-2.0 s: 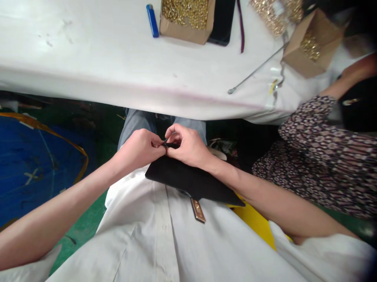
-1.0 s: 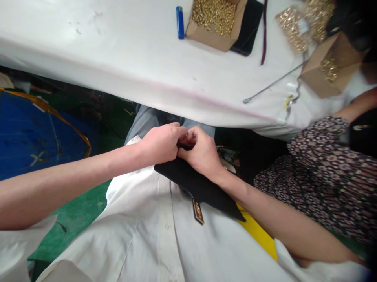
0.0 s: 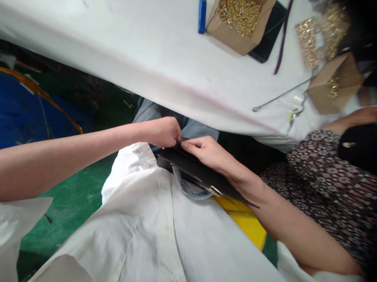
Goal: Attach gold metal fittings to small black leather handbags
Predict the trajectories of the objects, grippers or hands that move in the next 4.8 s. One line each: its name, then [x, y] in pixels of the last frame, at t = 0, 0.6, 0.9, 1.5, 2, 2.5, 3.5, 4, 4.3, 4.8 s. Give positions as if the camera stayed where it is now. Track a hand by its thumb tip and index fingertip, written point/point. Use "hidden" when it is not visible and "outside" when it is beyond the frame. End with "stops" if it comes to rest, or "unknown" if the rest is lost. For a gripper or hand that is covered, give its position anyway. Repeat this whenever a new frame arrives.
small black leather handbag with gold clasp: [197, 174] [196, 178] [194, 179] [193, 178] [194, 178] [192, 177] [189, 177] [190, 177] [191, 178] [193, 176]
left hand: [171, 144]/[177, 148] [170, 146]/[174, 150] [168, 147]/[172, 150] [170, 148]/[172, 149] [171, 148]/[173, 149] [169, 149]/[172, 149] [166, 148]/[168, 147] [166, 148]/[170, 146] [169, 152]/[176, 135] [168, 150]/[170, 131]
right hand: [181, 144]/[184, 156] [177, 149]/[176, 151] [177, 149]/[174, 150] [178, 148]/[177, 150] [179, 150]/[179, 154] [178, 150]/[176, 151] [173, 149]/[174, 150] [173, 149]/[172, 146] [173, 149]/[171, 148] [172, 149]/[170, 149]

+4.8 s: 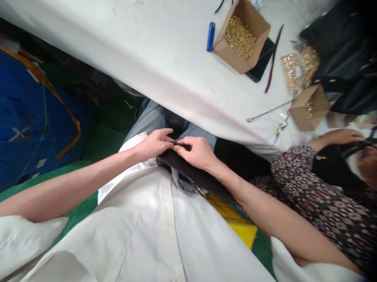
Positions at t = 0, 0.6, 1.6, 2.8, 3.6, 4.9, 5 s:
small black leather handbag with gold clasp: [194, 174] [197, 173] [204, 181] [204, 175] stops
left hand: [174, 148]/[174, 131] [178, 149]/[174, 132] [191, 147]/[182, 144] [186, 146]/[186, 147] [187, 148]/[186, 147] stops
right hand: [176, 147]/[174, 148] [179, 148]/[179, 151] [187, 146]/[188, 150] [191, 150]/[189, 151] stops

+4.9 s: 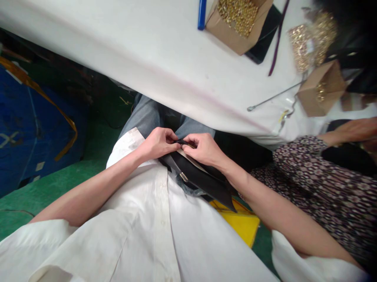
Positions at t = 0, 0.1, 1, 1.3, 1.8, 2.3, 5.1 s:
small black leather handbag with gold clasp: [199, 175] [199, 175] [200, 174] [200, 174] [199, 176] [200, 180] [211, 155]
left hand: [180, 146]/[179, 143] [181, 146]/[179, 143] [180, 145]/[179, 142] [179, 145]/[179, 143] [179, 144]/[179, 144] [177, 143]/[186, 135] [176, 143]/[181, 146]
right hand: [184, 147]/[183, 148] [185, 147]/[183, 148] [185, 147]/[183, 147] [184, 146]/[183, 148] [184, 146]/[183, 145] [184, 147]/[183, 148] [256, 13]/[258, 22]

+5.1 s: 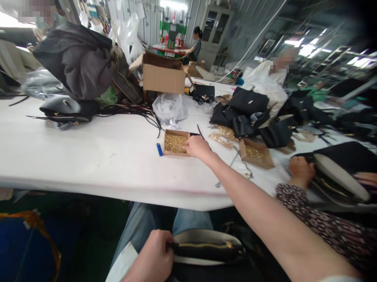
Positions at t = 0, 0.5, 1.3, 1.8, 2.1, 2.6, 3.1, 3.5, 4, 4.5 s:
small black leather handbag with gold clasp: [209, 257] [212, 262] outside outside outside outside outside outside outside outside
left hand: [169, 253]/[177, 255] [171, 260]/[180, 263] [171, 260]/[180, 264] [176, 260]/[180, 268] [174, 260]/[179, 265] [175, 261]/[176, 265] [175, 263]/[179, 266] [174, 265]/[179, 269] stops
right hand: [184, 147]/[187, 149] [179, 143]/[178, 144] [179, 229]/[183, 225] [186, 262]/[181, 268] [184, 256]/[182, 260] [182, 256]/[179, 262] [180, 258]/[179, 262] [180, 258]/[178, 262] [181, 259]/[181, 262] [179, 261]/[183, 265]

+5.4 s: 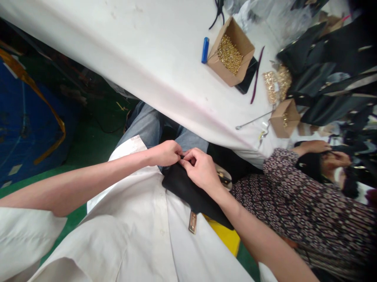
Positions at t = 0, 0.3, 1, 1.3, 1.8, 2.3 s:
small black leather handbag with gold clasp: [194, 193] [194, 193] [201, 194] [200, 190] [194, 200] [198, 196]
left hand: [178, 159]/[179, 164] [178, 158]/[178, 163] [178, 152]/[177, 148] [174, 167]/[178, 156] [171, 174]/[178, 157] [183, 168]/[180, 164]
right hand: [183, 160]/[186, 163] [183, 160]/[184, 154] [185, 159]/[185, 160] [188, 158]/[187, 159] [194, 164]/[194, 166] [206, 163]/[203, 163]

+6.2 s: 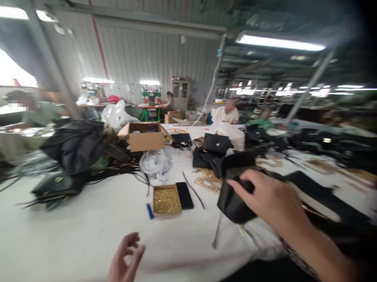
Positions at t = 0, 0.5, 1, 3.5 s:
small black leather handbag with gold clasp: [244, 186] [212, 228] [180, 268] hidden

